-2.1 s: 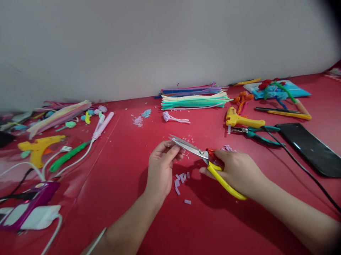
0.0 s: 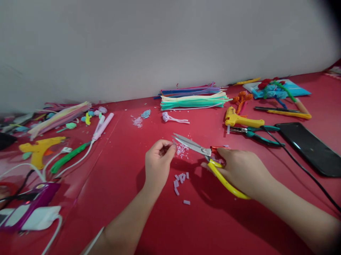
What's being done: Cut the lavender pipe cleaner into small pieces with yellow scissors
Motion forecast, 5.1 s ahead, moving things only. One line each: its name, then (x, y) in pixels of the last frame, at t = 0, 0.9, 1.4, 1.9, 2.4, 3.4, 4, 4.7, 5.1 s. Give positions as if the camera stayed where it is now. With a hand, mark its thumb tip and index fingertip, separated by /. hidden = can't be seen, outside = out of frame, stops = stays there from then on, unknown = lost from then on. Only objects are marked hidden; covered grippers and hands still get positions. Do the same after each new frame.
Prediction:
yellow-handled scissors: (208, 157) (216, 162) (208, 156) (205, 159) (205, 159) (216, 153) (221, 156) stops
small lavender piece: (174, 143) (204, 166) (179, 145) (170, 142) (169, 140) (186, 148) (205, 169) stops
left hand: (175, 148)/(176, 148) (203, 170)/(208, 172) (179, 148)/(178, 147) (173, 147)/(173, 146) (172, 147)/(173, 145) (186, 152)/(187, 153) (204, 167)/(208, 174) (206, 171)/(205, 175) (203, 168)/(201, 174)
right hand: (213, 163)/(224, 163) (211, 169)/(214, 171) (209, 164)/(220, 162) (207, 168)/(218, 166) (209, 167)/(219, 166) (211, 159)/(217, 161) (210, 168)/(212, 171) (210, 166)/(211, 169) (212, 164)/(213, 167)

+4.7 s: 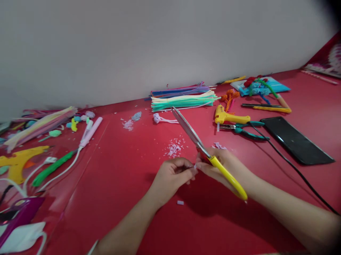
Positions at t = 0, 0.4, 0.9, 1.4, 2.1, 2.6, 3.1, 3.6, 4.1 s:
yellow-handled scissors: (208, 155) (209, 156) (212, 139) (203, 141) (199, 152) (194, 152) (195, 153) (211, 157) (207, 162)
small lavender piece: (195, 166) (197, 167) (175, 151) hidden hidden hidden hidden hidden hidden
small lavender piece: hidden hidden hidden hidden (181, 162) (185, 162) (186, 160) (172, 146) (169, 147)
left hand: (196, 170)/(196, 175) (194, 168)/(192, 173) (174, 156)/(177, 154) (179, 177)/(185, 181) (182, 162)/(182, 159) (185, 162)/(184, 157) (186, 162)/(185, 162) (172, 151)/(172, 150) (173, 153)/(171, 150)
right hand: (200, 165)/(202, 167) (202, 163)/(204, 166) (211, 145)/(215, 149) (207, 146)/(210, 147) (201, 159)/(204, 159) (191, 164)/(193, 164) (192, 162)/(196, 162) (210, 162)/(220, 158) (209, 168)/(219, 164)

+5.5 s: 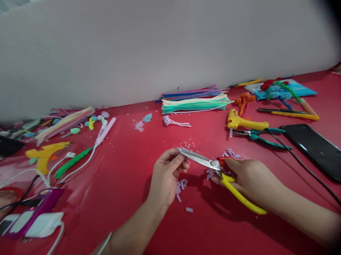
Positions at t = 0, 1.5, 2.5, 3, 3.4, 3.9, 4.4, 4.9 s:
yellow-handled scissors: (219, 170) (227, 174) (217, 170) (217, 170) (218, 171) (218, 171) (218, 171) (222, 165)
small lavender piece: (181, 150) (212, 176) (182, 152) (182, 152) (181, 151) (181, 151) (181, 151) (194, 157)
left hand: (183, 157)/(182, 154) (215, 182)/(214, 183) (185, 159)/(184, 157) (184, 157)/(182, 156) (183, 157)/(181, 156) (184, 157)/(181, 155) (183, 157)/(182, 156) (193, 161)/(194, 161)
right hand: (221, 177)/(233, 175) (220, 180)/(225, 183) (218, 178)/(229, 173) (218, 179)/(232, 176) (218, 180)/(232, 178) (220, 179)/(234, 178) (220, 179)/(234, 177) (221, 172)/(231, 171)

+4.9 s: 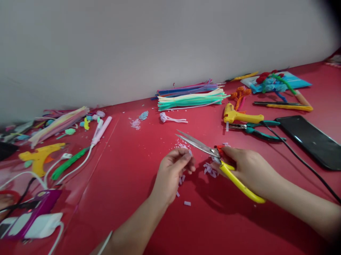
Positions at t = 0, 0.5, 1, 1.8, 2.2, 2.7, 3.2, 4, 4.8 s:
yellow-handled scissors: (218, 159) (228, 169) (218, 160) (215, 165) (215, 164) (216, 164) (220, 155) (218, 154) (221, 176)
small lavender piece: (190, 152) (211, 169) (193, 156) (178, 147) (177, 146) (177, 146) (185, 149) hidden hidden
small lavender piece: hidden hidden hidden hidden hidden hidden hidden (185, 177) (210, 176)
left hand: (189, 156)/(191, 156) (212, 178)/(211, 177) (195, 160)/(194, 160) (180, 153)/(181, 153) (180, 153)/(182, 151) (180, 153)/(182, 152) (186, 155)/(187, 156) (180, 177)/(183, 179) (211, 180)/(211, 182)
right hand: (218, 165)/(227, 165) (217, 176)/(220, 178) (218, 171)/(230, 166) (215, 173)/(228, 169) (216, 173)/(227, 168) (218, 170)/(230, 167) (219, 163)/(233, 161) (220, 161)/(232, 158) (218, 180)/(226, 182)

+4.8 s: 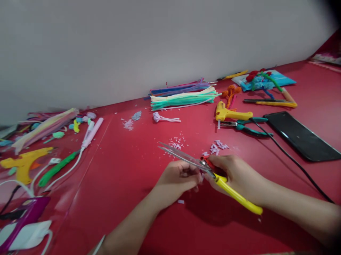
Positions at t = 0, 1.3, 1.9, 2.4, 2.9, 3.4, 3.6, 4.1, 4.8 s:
yellow-handled scissors: (212, 174) (207, 160) (206, 162) (206, 162) (206, 162) (206, 162) (206, 162) (209, 154) (214, 173)
small lavender piece: (201, 174) (169, 145) (167, 147) (167, 146) (167, 146) (166, 145) (166, 145) (168, 146) (203, 172)
left hand: (202, 178)/(203, 180) (171, 152)/(171, 148) (170, 153)/(168, 151) (170, 152)/(170, 150) (169, 152)/(170, 150) (169, 152)/(169, 150) (169, 152)/(169, 149) (170, 151)/(171, 150) (203, 175)/(205, 178)
right hand: (209, 177)/(216, 179) (208, 168)/(219, 162) (206, 170)/(218, 166) (207, 169)/(220, 167) (208, 170)/(220, 167) (208, 171)/(220, 168) (208, 170)/(220, 167) (209, 163)/(222, 158) (210, 175)/(216, 178)

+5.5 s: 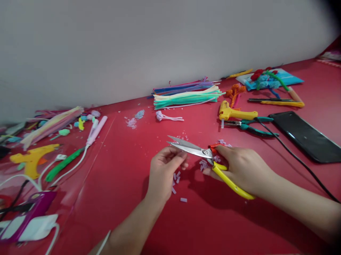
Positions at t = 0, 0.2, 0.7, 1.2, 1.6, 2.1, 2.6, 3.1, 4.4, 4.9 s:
yellow-handled scissors: (212, 159) (211, 159) (210, 162) (210, 162) (211, 161) (215, 158) (216, 170) (212, 163) (210, 161) (212, 157)
small lavender piece: (184, 151) (174, 145) (172, 145) (171, 145) (172, 144) (196, 160) (206, 171) (199, 162) (171, 144) (173, 145)
left hand: (186, 156)/(186, 154) (176, 151)/(176, 149) (176, 151)/(175, 149) (176, 151)/(175, 150) (175, 150)/(175, 149) (194, 160)/(196, 163) (205, 174)/(209, 177) (198, 165)/(199, 165) (175, 150)/(175, 147) (175, 150)/(175, 149)
right hand: (211, 168)/(222, 162) (211, 169)/(223, 163) (211, 170)/(223, 165) (210, 170)/(223, 166) (212, 169)/(224, 165) (214, 164)/(220, 162) (213, 173)/(220, 175) (211, 171)/(221, 168) (211, 169)/(222, 165) (213, 165)/(225, 162)

